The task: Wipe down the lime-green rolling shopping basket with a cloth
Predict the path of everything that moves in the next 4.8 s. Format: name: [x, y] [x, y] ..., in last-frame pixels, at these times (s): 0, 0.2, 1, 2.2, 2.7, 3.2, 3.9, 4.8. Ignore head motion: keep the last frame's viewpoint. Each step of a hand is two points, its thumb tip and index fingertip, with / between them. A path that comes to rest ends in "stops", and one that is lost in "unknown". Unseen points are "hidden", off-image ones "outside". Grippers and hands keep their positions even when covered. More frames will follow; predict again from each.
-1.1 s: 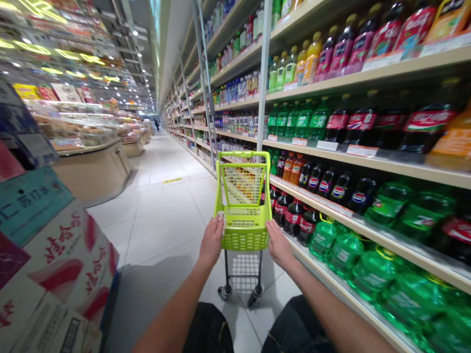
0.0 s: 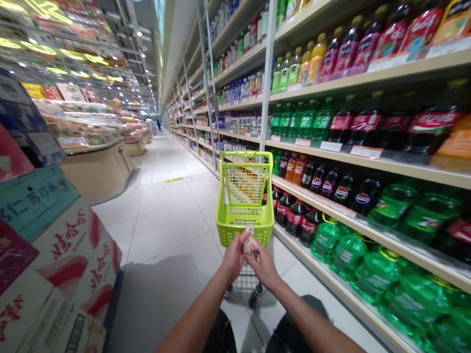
small whitish cloth: [249, 243] [251, 249] [254, 256] [253, 228] [232, 237] [249, 232] [269, 247] [254, 253]
left hand: [240, 233]/[251, 231] [249, 242]/[248, 234] [257, 254]/[258, 252] [223, 240]/[230, 218] [224, 236]/[229, 214] [227, 237]/[235, 221] [234, 239]/[242, 226] [235, 236]/[242, 223]
right hand: [247, 253]/[247, 238] [254, 251]/[248, 242] [263, 264]/[251, 250] [261, 245]/[251, 236] [230, 250]/[225, 244] [252, 246]/[245, 242] [277, 255]/[266, 246] [258, 260]/[248, 252]

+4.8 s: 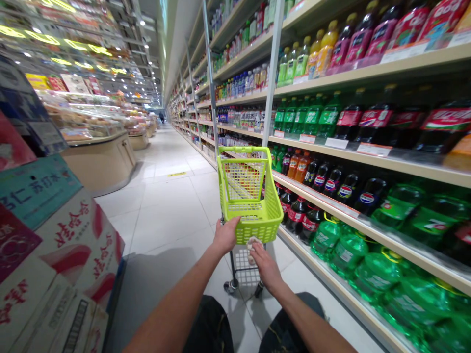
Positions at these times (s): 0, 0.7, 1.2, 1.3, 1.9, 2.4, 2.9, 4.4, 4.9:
small whitish cloth: [252, 248] [241, 232] [262, 229] [263, 240] [270, 236] [271, 215] [264, 226] [247, 243] [254, 218]
left hand: [233, 231]/[241, 218] [231, 232]/[237, 215] [234, 232]/[243, 223] [234, 232]/[243, 223] [232, 233]/[242, 224] [235, 235]/[246, 226] [257, 225]/[256, 217] [254, 240]/[251, 237] [231, 235]/[239, 221]
right hand: [256, 255]/[247, 247] [246, 242]/[237, 236] [266, 240]/[258, 233] [267, 250]/[258, 244] [277, 246]/[268, 236] [276, 217]/[270, 211] [266, 224]/[262, 217] [253, 249]/[242, 242] [258, 231]/[248, 223]

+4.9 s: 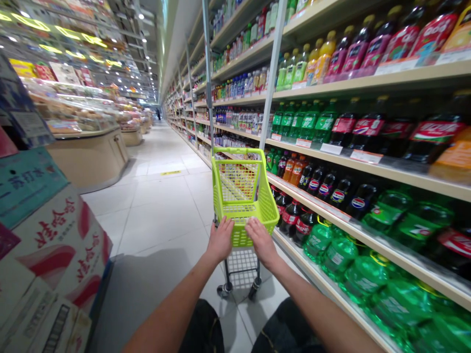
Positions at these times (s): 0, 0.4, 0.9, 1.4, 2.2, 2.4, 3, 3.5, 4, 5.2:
lime-green rolling shopping basket: [243, 200] [244, 201] [242, 201] [242, 204] [243, 202] [243, 201] [242, 202] [237, 210] [232, 215] [220, 221]
small whitish cloth: [250, 223] [264, 219] [257, 224] [249, 257] [263, 245] [275, 230] [274, 221] [271, 225] [285, 223] [268, 233]
left hand: [227, 239]/[235, 225] [232, 238]/[238, 224] [232, 240]/[240, 226] [233, 243]/[241, 228] [234, 240]/[242, 225] [233, 241]/[241, 225] [235, 242]/[242, 227] [227, 254]/[235, 239] [244, 256]/[255, 238] [213, 234]/[225, 214]
right hand: [254, 236]/[244, 227] [265, 228]/[259, 217] [264, 232]/[257, 221] [254, 259]/[243, 249] [272, 252]/[260, 243] [281, 243]/[272, 230] [275, 226]/[270, 214] [277, 235]/[268, 223] [291, 230]/[282, 221] [279, 252]/[267, 237]

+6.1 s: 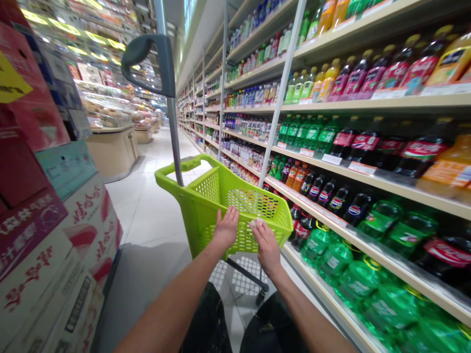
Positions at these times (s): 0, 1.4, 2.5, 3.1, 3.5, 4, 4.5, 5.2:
small whitish cloth: [255, 226] [239, 212] [195, 221] [227, 219] [243, 222] [256, 231] [268, 236] [287, 237]
left hand: [231, 225]/[240, 213] [217, 221]/[228, 208] [173, 208]/[188, 191] [205, 216]/[216, 203] [222, 217]/[231, 206] [233, 220]/[240, 211] [240, 223]/[248, 214] [251, 227]/[259, 218]
right hand: [262, 242]/[252, 229] [246, 229]/[235, 215] [199, 230]/[190, 222] [234, 231]/[223, 221] [249, 233]/[239, 223] [262, 241]/[251, 231] [275, 243]/[264, 232] [294, 246]/[283, 234]

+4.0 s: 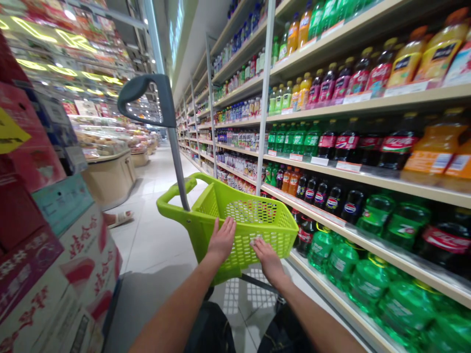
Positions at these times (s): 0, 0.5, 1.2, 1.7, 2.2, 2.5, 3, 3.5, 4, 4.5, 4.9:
small whitish cloth: [255, 242] [268, 245] [287, 244] [293, 250] [270, 240] [265, 248] [251, 243] [233, 228] [217, 220] [202, 219] [183, 216]
left hand: [230, 234]/[237, 224] [237, 236]/[245, 226] [249, 238]/[256, 228] [239, 236]/[247, 225] [235, 239]/[243, 226] [230, 237]/[239, 224] [219, 236]/[229, 223] [204, 234]/[213, 220] [178, 228]/[187, 209] [167, 228]/[179, 208] [167, 228]/[179, 209]
right hand: [262, 251]/[250, 242] [275, 252]/[263, 242] [295, 252]/[283, 241] [300, 254]/[289, 242] [278, 251]/[266, 238] [272, 255]/[258, 243] [259, 251]/[245, 241] [242, 243]/[229, 232] [226, 236]/[213, 225] [207, 235]/[195, 226] [189, 235]/[180, 227]

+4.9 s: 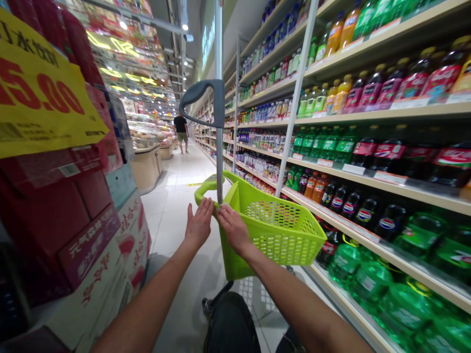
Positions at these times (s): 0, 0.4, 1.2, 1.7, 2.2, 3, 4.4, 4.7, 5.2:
small whitish cloth: [219, 209] [229, 205] [282, 222] [324, 238] [312, 232] [287, 227] [246, 215] [243, 212] [249, 215]
left hand: [205, 218]/[215, 202] [206, 220]/[215, 202] [240, 224]/[246, 215] [244, 229]/[251, 216] [245, 230]/[251, 217] [244, 232]/[252, 217] [234, 226]/[241, 215] [206, 217]/[212, 200] [208, 218]/[213, 201]
right hand: [223, 227]/[216, 218] [233, 215]/[226, 203] [283, 229]/[278, 220] [327, 244]/[319, 231] [316, 241]/[307, 224] [294, 238]/[284, 225] [254, 225]/[246, 212] [247, 217]/[240, 207] [250, 221]/[244, 212]

